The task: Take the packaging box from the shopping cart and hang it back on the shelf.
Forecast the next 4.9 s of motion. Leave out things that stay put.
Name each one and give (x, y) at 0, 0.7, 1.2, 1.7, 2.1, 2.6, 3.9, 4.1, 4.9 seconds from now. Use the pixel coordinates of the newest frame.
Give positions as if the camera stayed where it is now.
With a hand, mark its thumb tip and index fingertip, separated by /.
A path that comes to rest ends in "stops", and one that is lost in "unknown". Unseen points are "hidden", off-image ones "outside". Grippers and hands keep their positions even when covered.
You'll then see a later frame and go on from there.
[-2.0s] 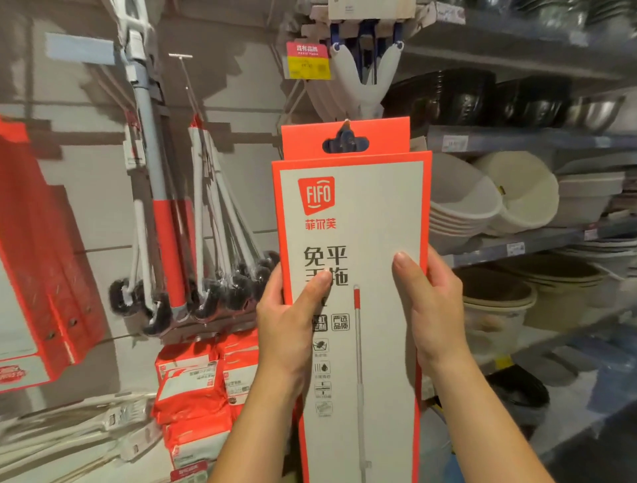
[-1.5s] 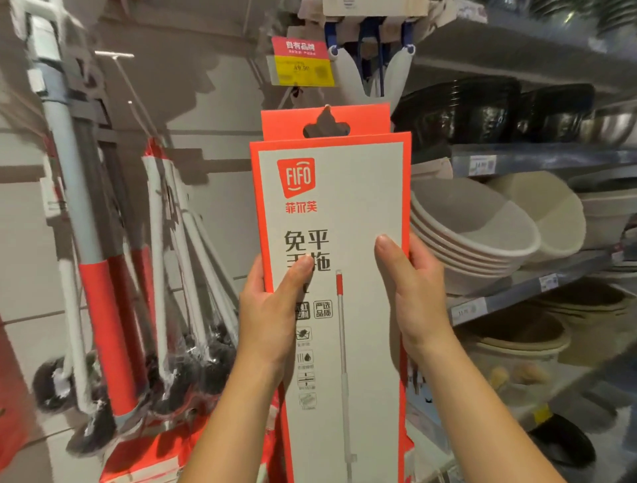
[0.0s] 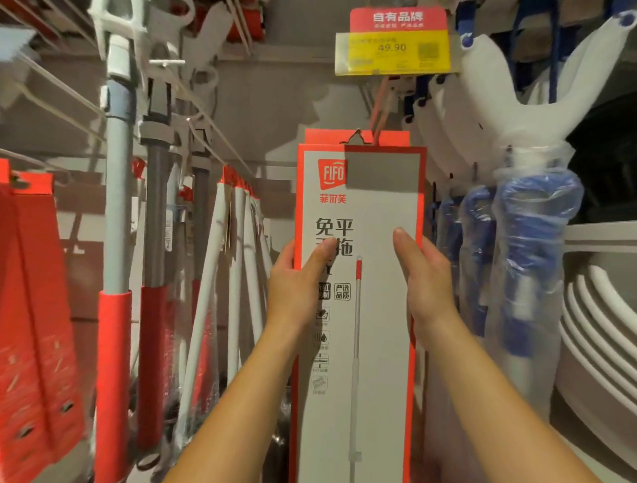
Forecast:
left hand: (331, 242)/(328, 233) (335, 250)/(334, 248) (344, 278)/(335, 260) (338, 338)/(321, 315) (256, 385)/(243, 352) outside unknown
right hand: (395, 231)/(384, 223) (385, 241)/(384, 240) (389, 267)/(385, 256) (355, 331)/(362, 322) (287, 372)/(300, 359) outside unknown

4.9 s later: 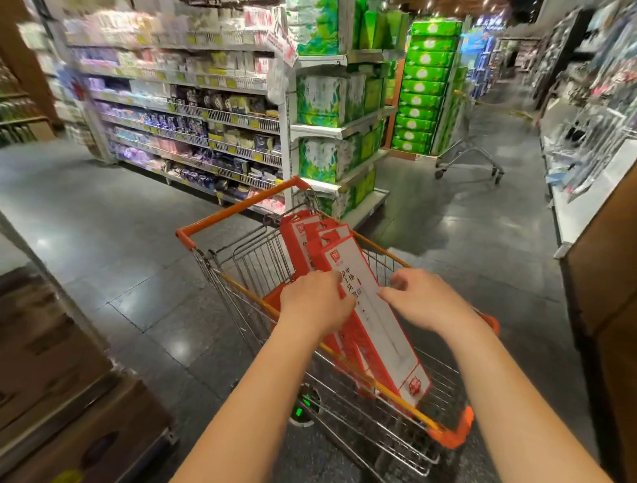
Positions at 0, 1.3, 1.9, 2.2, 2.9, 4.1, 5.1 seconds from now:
red and white FIFO mop box: (370, 314) (363, 299) (369, 292) (386, 284) (420, 220) outside hidden
left hand: (355, 291)/(341, 284) (341, 255)/(310, 245) (358, 252)/(337, 242) (382, 242)/(358, 228) (425, 177)/(401, 140) outside unknown
right hand: (375, 286)/(384, 279) (342, 249)/(344, 225) (359, 250)/(358, 225) (382, 242)/(381, 214) (432, 177)/(444, 148) unknown

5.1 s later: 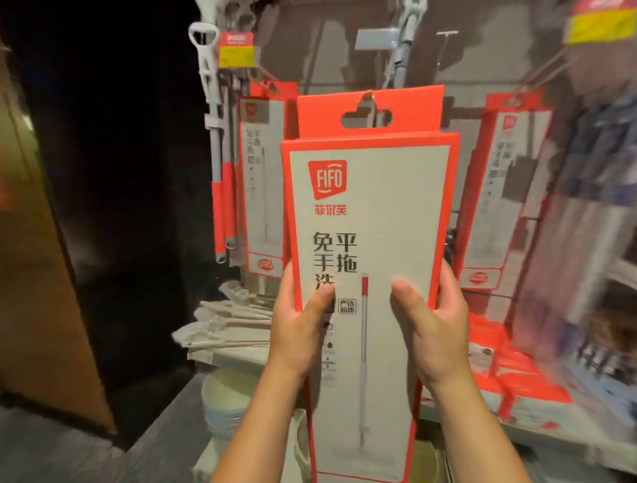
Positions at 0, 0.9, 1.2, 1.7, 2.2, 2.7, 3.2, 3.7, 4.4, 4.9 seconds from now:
red and white FIFO mop box: (366, 304) (513, 235) (562, 200) (586, 170) (549, 173) (518, 179) (520, 181) (517, 187) stops
left hand: (334, 284)/(319, 257) (494, 228)/(486, 214) (541, 192)/(516, 177) (560, 155)/(542, 142) (532, 148)/(519, 141) (508, 153)/(500, 150) (507, 164)/(494, 154) (498, 188)/(492, 166) (499, 219)/(489, 198) (477, 230)/(464, 216)
right hand: (390, 282)/(407, 243) (540, 230)/(554, 215) (580, 189)/(591, 179) (605, 150)/(603, 138) (564, 147)/(563, 139) (534, 156)/(532, 159) (538, 163)/(535, 165) (531, 186)/(534, 177) (520, 214)/(528, 200) (493, 227)/(497, 220)

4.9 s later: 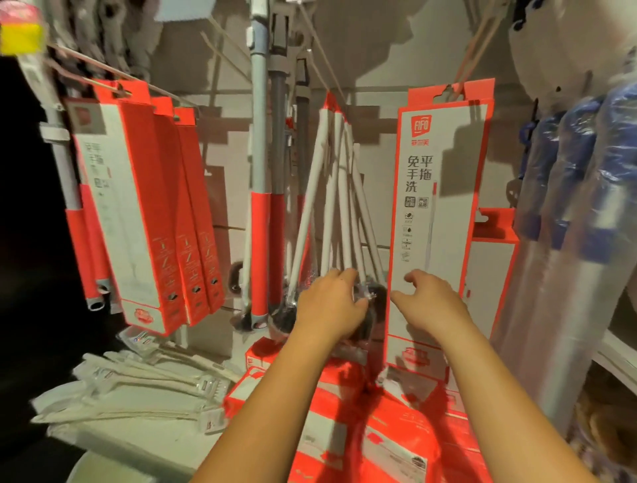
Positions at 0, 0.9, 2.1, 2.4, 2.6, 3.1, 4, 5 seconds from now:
left hand: (363, 294)/(354, 270) outside unknown
right hand: (392, 288)/(405, 275) outside unknown

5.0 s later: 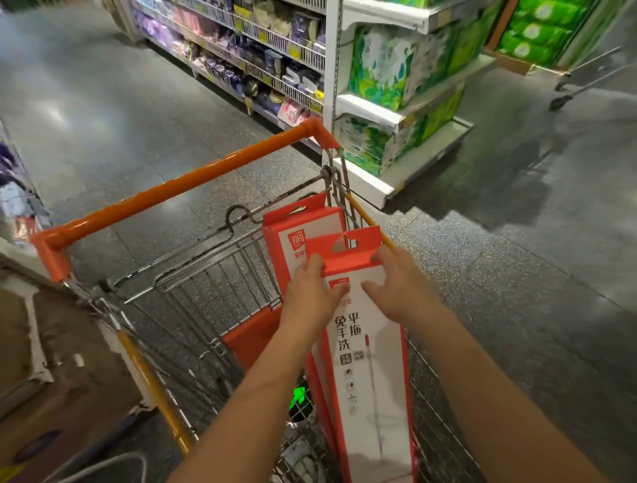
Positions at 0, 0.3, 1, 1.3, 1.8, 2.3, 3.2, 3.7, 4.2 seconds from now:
red and white FIFO mop box: (368, 368) (378, 392) outside hidden hidden hidden hidden hidden hidden
left hand: (349, 282)/(329, 270) (371, 323)/(340, 292) outside/(506, 444) unknown
right hand: (361, 279)/(370, 257) (387, 313)/(399, 286) outside/(572, 397) unknown

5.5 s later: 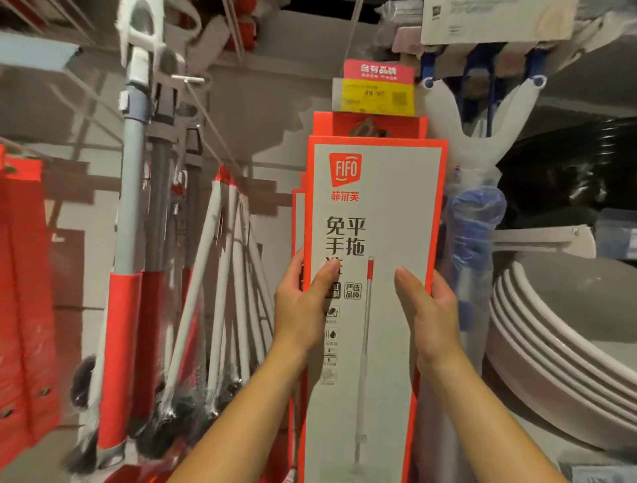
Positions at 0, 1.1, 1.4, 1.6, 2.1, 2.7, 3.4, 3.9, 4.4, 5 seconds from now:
red and white FIFO mop box: (368, 304) (341, 301) (341, 302) (342, 305) (345, 326) (337, 333) (337, 333) hidden hidden hidden
left hand: (338, 260)/(330, 245) (318, 268)/(317, 257) (320, 268)/(312, 257) (316, 274)/(311, 260) (334, 306)/(316, 280) (242, 404)/(228, 367) outside unknown
right hand: (396, 270)/(396, 253) (362, 275)/(364, 271) (363, 278)/(365, 274) (360, 274)/(362, 270) (357, 310)/(367, 286) (284, 382)/(301, 365) outside unknown

